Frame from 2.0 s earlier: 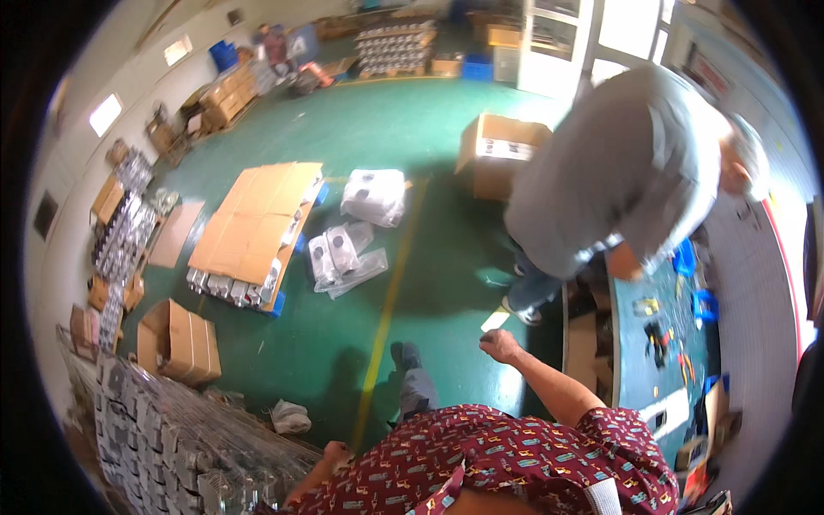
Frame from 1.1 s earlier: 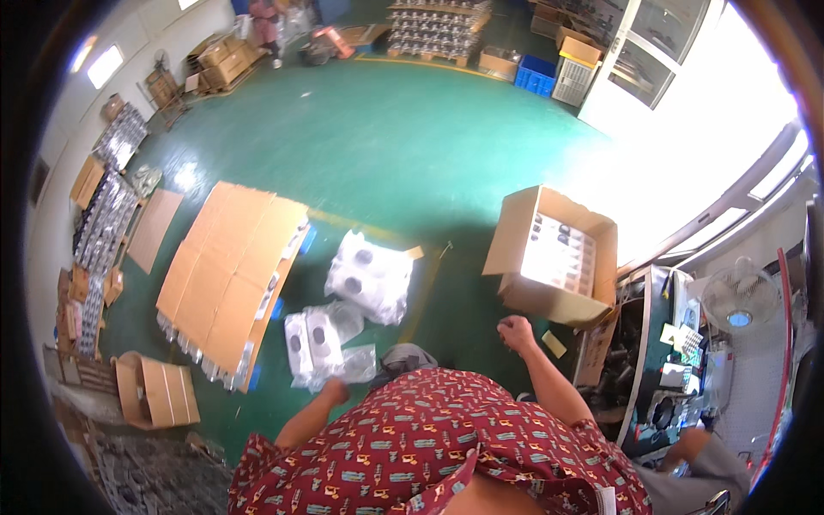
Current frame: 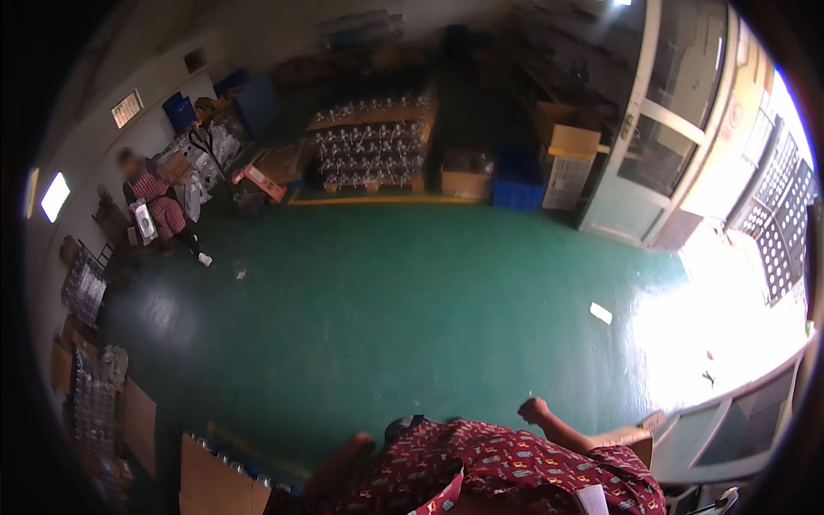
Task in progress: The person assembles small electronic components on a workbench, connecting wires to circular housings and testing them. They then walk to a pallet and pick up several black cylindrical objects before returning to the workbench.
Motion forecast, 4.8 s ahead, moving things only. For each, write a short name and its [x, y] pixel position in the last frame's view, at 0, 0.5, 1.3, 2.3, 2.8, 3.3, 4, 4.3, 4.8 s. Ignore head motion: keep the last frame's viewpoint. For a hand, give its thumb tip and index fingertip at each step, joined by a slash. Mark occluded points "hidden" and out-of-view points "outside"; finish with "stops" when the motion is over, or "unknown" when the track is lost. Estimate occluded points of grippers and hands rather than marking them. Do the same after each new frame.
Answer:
black cylindrical fan motor: hidden hidden hidden [416, 96] [417, 103] [419, 104] [395, 109] stops
black cylindrical fan motor: hidden hidden hidden [412, 106] [413, 115] [415, 116] [391, 122] [383, 122] [383, 123]
black cylindrical fan motor: hidden hidden hidden [431, 100] [433, 102] [436, 106] [424, 108] [414, 105] [409, 105]
left hand: [376, 442]/[370, 442] [360, 326]/[356, 328] [355, 241]/[355, 242] [411, 101]/[406, 98] [417, 104]/[408, 107] [418, 105]/[413, 110] [392, 113]/[389, 116] [383, 113]/[379, 117] [384, 112]/[381, 118]
right hand: [516, 415]/[521, 418] [481, 315]/[483, 321] [447, 179]/[449, 182] [432, 105]/[441, 108] [433, 102]/[441, 111] [439, 105]/[444, 114] [430, 109]/[434, 116] [417, 105]/[423, 111] [412, 105]/[418, 110]

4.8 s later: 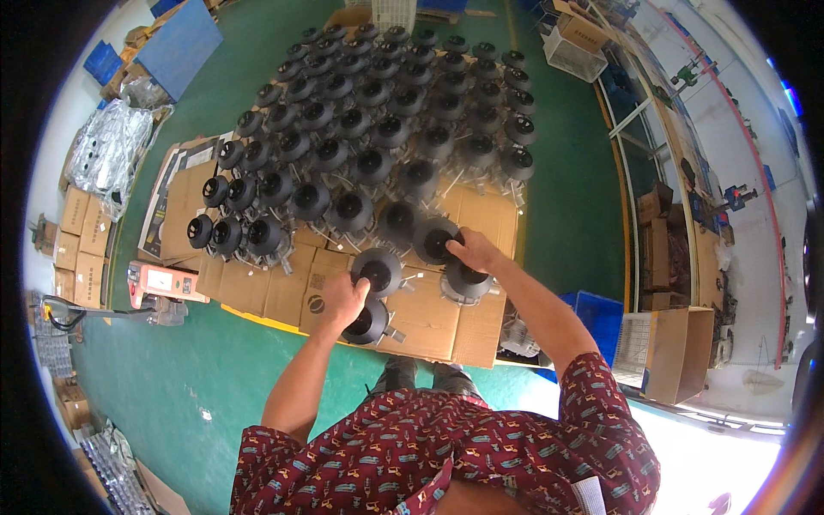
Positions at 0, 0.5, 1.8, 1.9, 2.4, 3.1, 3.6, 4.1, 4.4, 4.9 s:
black cylindrical fan motor: [376, 272] [362, 283] [365, 272] [367, 272] [379, 266] [395, 302] [487, 316] [546, 406] [545, 441] [564, 488]
black cylindrical fan motor: [364, 321] [355, 328] [350, 315] [353, 317] [363, 311] [357, 336] [445, 318] [533, 375] [538, 407] [570, 452]
black cylindrical fan motor: [438, 241] [436, 244] [438, 245] [435, 245] [435, 245] [462, 305] [525, 362] [536, 457] [527, 484] outside
black cylindrical fan motor: [467, 278] [466, 281] [466, 283] [464, 283] [468, 279] [481, 346] [496, 394] [491, 458] [481, 477] [496, 504]
black cylindrical fan motor: [400, 223] [400, 223] [400, 223] [400, 223] [397, 224] [437, 263] [549, 329] [570, 450] [558, 481] outside
left hand: [364, 280]/[355, 285] [354, 290]/[345, 298] [358, 276]/[344, 273] [362, 279]/[353, 280] [371, 275]/[366, 270] [382, 314]/[372, 289] [471, 316]/[479, 295] [545, 393]/[553, 391] [547, 428]/[555, 427] [569, 477]/[576, 475]
right hand: [448, 244]/[460, 241] [448, 246]/[459, 244] [448, 249]/[459, 250] [447, 249]/[458, 250] [447, 248]/[456, 245] [472, 320]/[486, 305] [516, 374]/[523, 374] [522, 457]/[518, 460] [514, 483]/[502, 489] outside

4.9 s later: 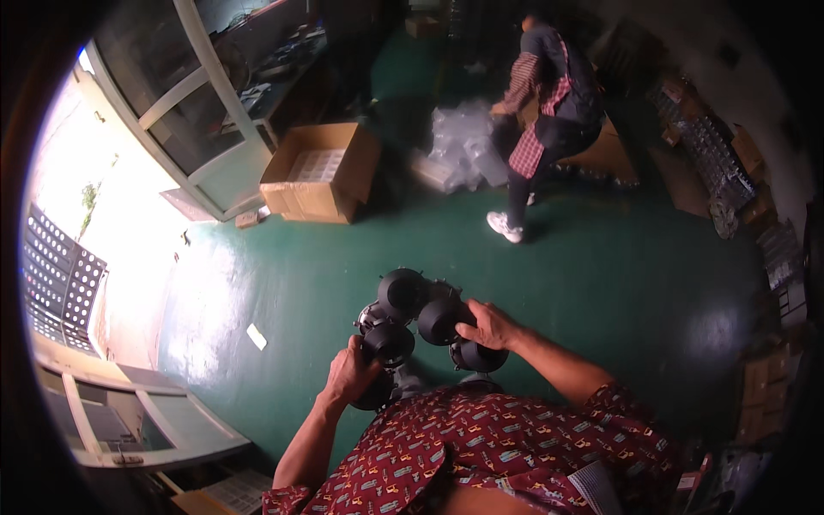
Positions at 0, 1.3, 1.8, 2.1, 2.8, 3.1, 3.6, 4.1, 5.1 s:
black cylindrical fan motor: [388, 344] [375, 85] [386, 63] [395, 45] [403, 21] [400, 15] [395, 7] [396, 2] outside
black cylindrical fan motor: [372, 386] [358, 100] [370, 72] [382, 50] [390, 25] [389, 18] [385, 10] [384, 4] outside
black cylindrical fan motor: [444, 321] [410, 80] [415, 60] [420, 41] [422, 21] [417, 15] [410, 6] [409, 3] outside
black cylindrical fan motor: [482, 350] [421, 91] [423, 67] [427, 46] [424, 24] [421, 17] [414, 8] [410, 5] outside
black cylindrical fan motor: [403, 294] [396, 75] [405, 56] [410, 39] [417, 21] [412, 15] [406, 7] [408, 5] [407, 0]
left hand: [378, 358]/[359, 344] [365, 92]/[360, 84] [380, 65]/[375, 64] [390, 44]/[386, 44] [397, 22]/[395, 22] [396, 15]/[393, 15] [391, 8]/[389, 8] [391, 2]/[391, 3] outside
right hand: [455, 325]/[467, 310] [414, 79]/[424, 82] [418, 58]/[425, 62] [422, 38]/[431, 44] [423, 19]/[430, 22] [419, 13]/[425, 16] [412, 4]/[417, 7] [410, 1]/[416, 4] outside

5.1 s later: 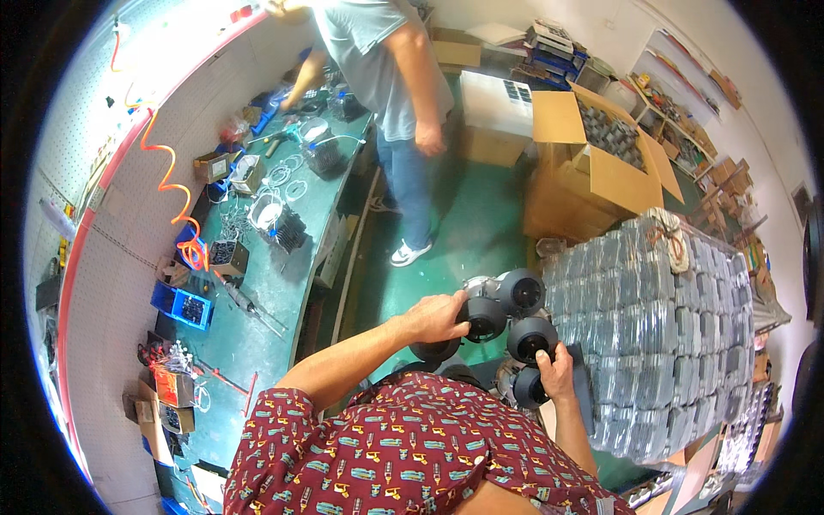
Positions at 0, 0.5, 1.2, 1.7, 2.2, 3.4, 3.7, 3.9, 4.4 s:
black cylindrical fan motor: [480, 318] [512, 233] [532, 158] [512, 132] [504, 115] [445, 71] [422, 66] [412, 67] [401, 79]
black cylindrical fan motor: [435, 342] [478, 259] [510, 179] [497, 151] [498, 134] [441, 85] [420, 78] stops
black cylindrical fan motor: [532, 339] [551, 253] [567, 173] [543, 139] [532, 115] [466, 73] [441, 61] [429, 60] [411, 66]
black cylindrical fan motor: [530, 386] [558, 292] [578, 200] [558, 161] [550, 135] [484, 84] [459, 69] [448, 64] [431, 63]
black cylindrical fan motor: [520, 292] [536, 216] [550, 146] [523, 118] [512, 97] [448, 64] [422, 56] [410, 56] [388, 67]
left hand: [466, 327]/[460, 301] [501, 241]/[492, 222] [526, 163]/[515, 152] [508, 136]/[494, 129] [503, 118]/[485, 113] [443, 72]/[431, 75] [422, 66]/[408, 70] [413, 68]/[399, 72] [406, 79]/[399, 86]
right hand: [538, 352]/[544, 348] [559, 261]/[563, 264] [575, 176]/[577, 178] [551, 142]/[555, 145] [540, 117]/[544, 121] [474, 72]/[475, 74] [446, 59]/[450, 62] [435, 58]/[438, 60] [417, 61]/[416, 64]

